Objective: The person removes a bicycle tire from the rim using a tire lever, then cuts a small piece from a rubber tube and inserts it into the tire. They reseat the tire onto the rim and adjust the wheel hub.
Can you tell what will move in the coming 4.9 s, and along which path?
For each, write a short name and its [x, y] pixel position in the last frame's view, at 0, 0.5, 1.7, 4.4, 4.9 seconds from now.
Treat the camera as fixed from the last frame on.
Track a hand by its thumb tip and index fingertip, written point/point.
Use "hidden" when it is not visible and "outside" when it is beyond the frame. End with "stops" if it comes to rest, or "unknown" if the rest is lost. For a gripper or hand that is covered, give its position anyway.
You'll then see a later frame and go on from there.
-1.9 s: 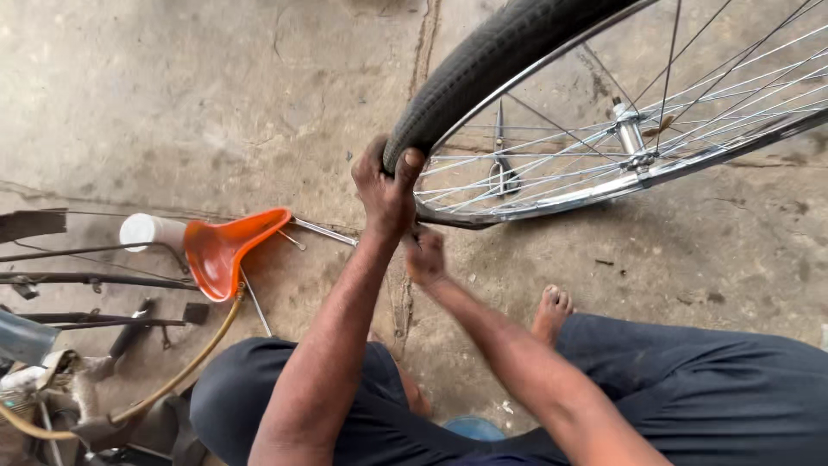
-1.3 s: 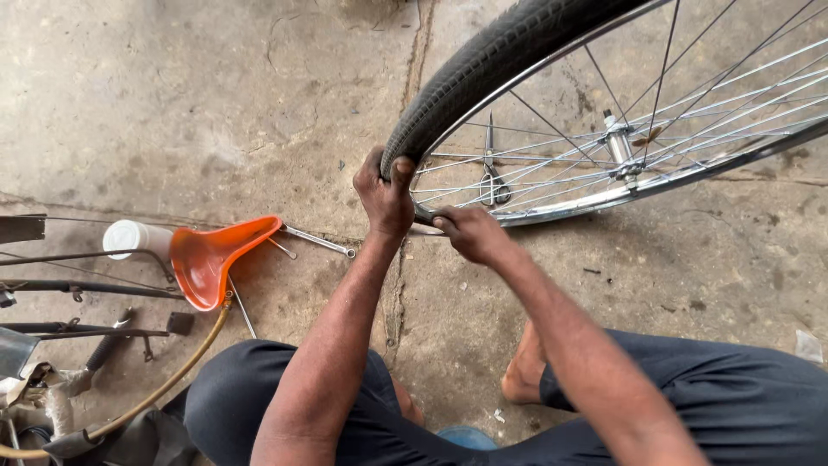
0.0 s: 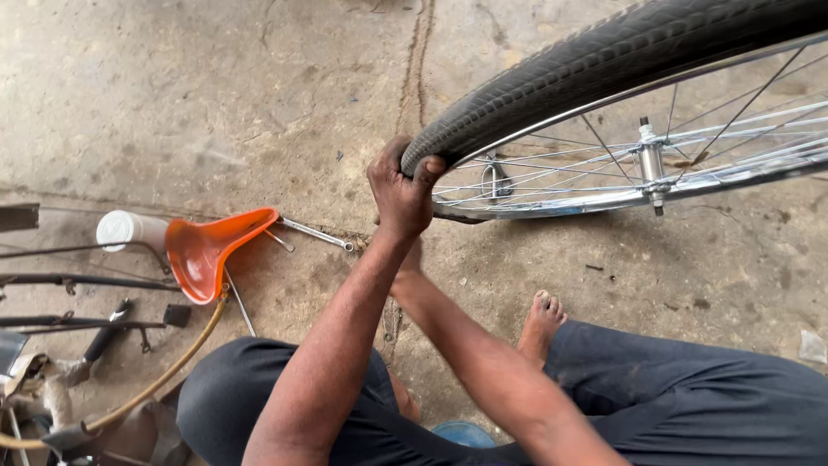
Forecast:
bicycle wheel with black tire: [651, 158] [657, 157] [655, 153] hidden [474, 177]
metal tire lever: [426, 223] [419, 229] [453, 222] [433, 282] [433, 282]
left hand: [441, 158]/[423, 159] [456, 161]/[440, 134] [451, 161]/[446, 154] unknown
right hand: [389, 222]/[382, 229] [408, 213]/[404, 239] [458, 233]/[450, 225] unknown

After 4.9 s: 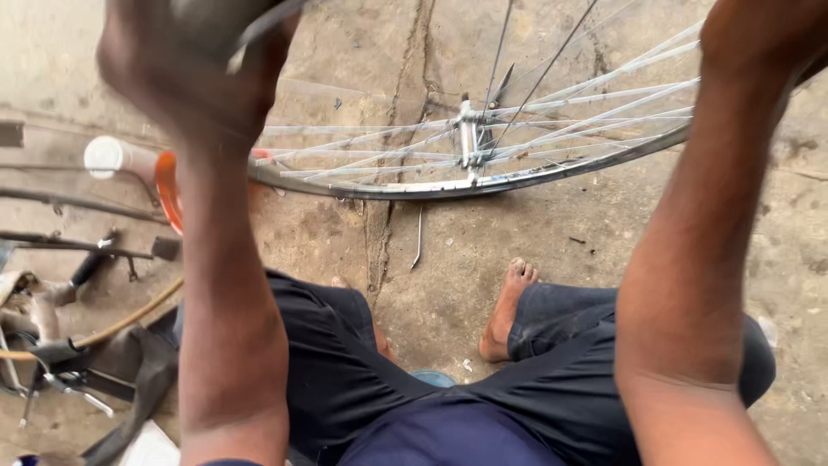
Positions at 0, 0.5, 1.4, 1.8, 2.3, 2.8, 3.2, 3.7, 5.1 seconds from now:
bicycle wheel with black tire: [468, 132] [538, 148] [640, 54] [698, 26] outside outside outside outside [279, 238]
left hand: [283, 22]/outside [360, 115]/[326, 94] [460, 92]/[438, 82] [508, 89]/[483, 79] [516, 50]/[481, 55] [498, 38]/[454, 52] [500, 33]/[455, 45] [383, 69]/[373, 93] [345, 69]/[352, 75]

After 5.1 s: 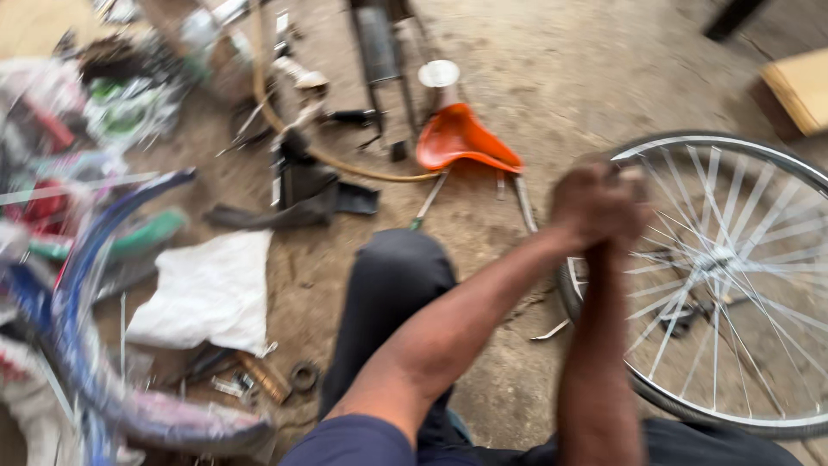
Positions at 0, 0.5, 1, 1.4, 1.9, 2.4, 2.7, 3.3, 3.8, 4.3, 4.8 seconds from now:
left hand: [643, 173]/[632, 180] [691, 73]/[667, 80] [498, 25]/[471, 33] [308, 204]/[304, 198] [396, 361]/[393, 363] [363, 325]/[354, 327] [385, 356]/[385, 359] [390, 276]/[379, 272] [362, 230]/[336, 206] [410, 193]/[408, 187] [409, 185]/[415, 181]
right hand: [615, 173]/[608, 169] [590, 98]/[577, 99] [434, 97]/[423, 102] [409, 153]/[404, 159] [400, 245]/[399, 251] [435, 214]/[434, 222] [426, 195]/[423, 204] [434, 242]/[429, 245] [449, 265]/[444, 267] [444, 292]/[442, 294] [441, 293]/[440, 294]

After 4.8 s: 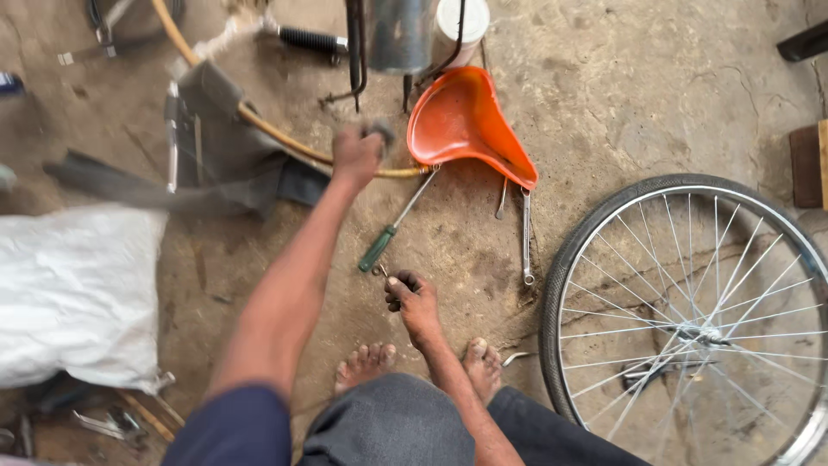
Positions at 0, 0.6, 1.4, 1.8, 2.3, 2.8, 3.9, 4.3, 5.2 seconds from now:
small rubber tube piece with valve: [378, 133] [300, 306] outside outside outside outside outside [81, 440] outside
blue mudguard in plastic wrap: outside outside outside outside outside outside outside [43, 373] outside
left hand: [376, 140]/[384, 133] [344, 191]/[373, 192] outside [216, 408]/[219, 415] [218, 378]/[232, 379] [218, 399]/[233, 395] [201, 370]/[200, 362] [171, 331]/[177, 330] [281, 344]/[276, 342]
right hand: [393, 279]/[390, 276] [399, 195]/[394, 183] [66, 458]/[58, 439] [172, 365]/[171, 342] [219, 365]/[211, 350] [219, 385]/[219, 377] [218, 396]/[212, 383] [245, 363]/[240, 340] [235, 359]/[230, 345]

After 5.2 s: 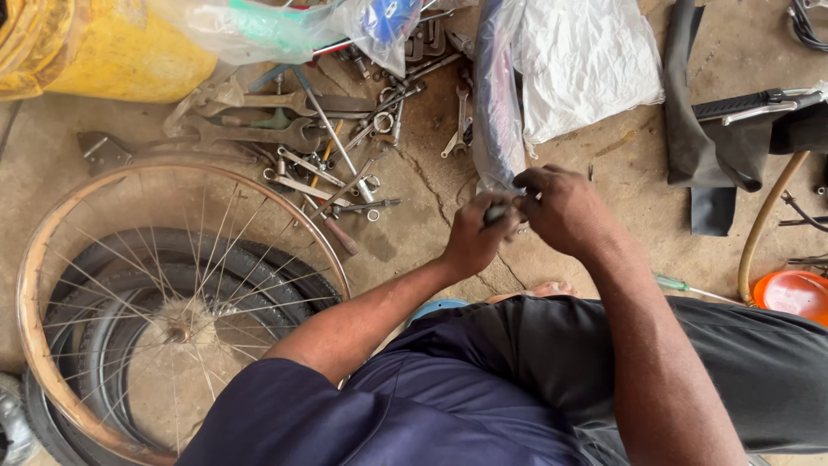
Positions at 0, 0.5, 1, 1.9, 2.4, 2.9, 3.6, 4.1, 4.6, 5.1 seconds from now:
small rubber tube piece with valve: [497, 212] [492, 205] [477, 199] [645, 233] outside [807, 370] [824, 366] outside [811, 386] [804, 422]
rusty offset ring spanner: [345, 189] [345, 189] [345, 189] [348, 129] hidden outside outside outside outside outside
left hand: [513, 218]/[510, 211] [506, 200]/[500, 198] [493, 197]/[489, 194] [354, 148]/[345, 145] outside outside outside outside [803, 410]/outside outside/[818, 433]
right hand: [521, 194]/[520, 182] [529, 192]/[530, 180] [505, 207]/[500, 187] [549, 172]/[557, 154] outside [763, 425]/[749, 413] outside [786, 444]/[780, 423] [761, 426]/[725, 396] [741, 431]/[706, 399]

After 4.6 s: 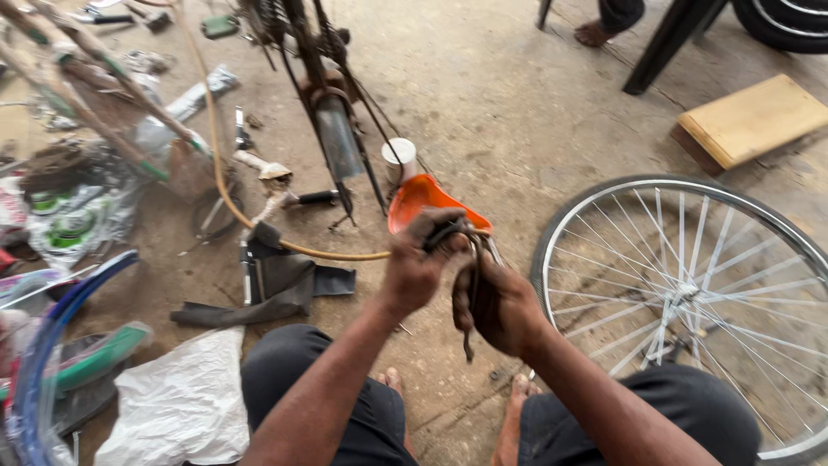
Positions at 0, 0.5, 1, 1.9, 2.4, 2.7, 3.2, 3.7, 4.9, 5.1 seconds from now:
small rubber tube piece with valve: [444, 234] [469, 242] [464, 229] [463, 213] [453, 217] [456, 217] [460, 218] [474, 226] [469, 231] [466, 230]
rusty offset ring spanner: [472, 295] [456, 313] [446, 311] [449, 319] [433, 314] [473, 290] [426, 343] stops
left hand: [463, 239]/[461, 219] [472, 223]/[478, 231] [473, 214]/[473, 228] [468, 199]/[457, 205] [460, 203]/[459, 215] [462, 253]/[455, 251] [475, 213]/[465, 219] [489, 222]/[490, 222] [476, 216]/[474, 222] [476, 218]/[472, 225]
right hand: [489, 255]/[468, 280] [497, 268]/[476, 290] [502, 257]/[479, 275] [484, 251]/[470, 249] [487, 252]/[470, 268] [482, 273]/[482, 258] [488, 254]/[483, 249] [501, 229]/[493, 227] [494, 235]/[493, 227] [491, 231]/[485, 233]

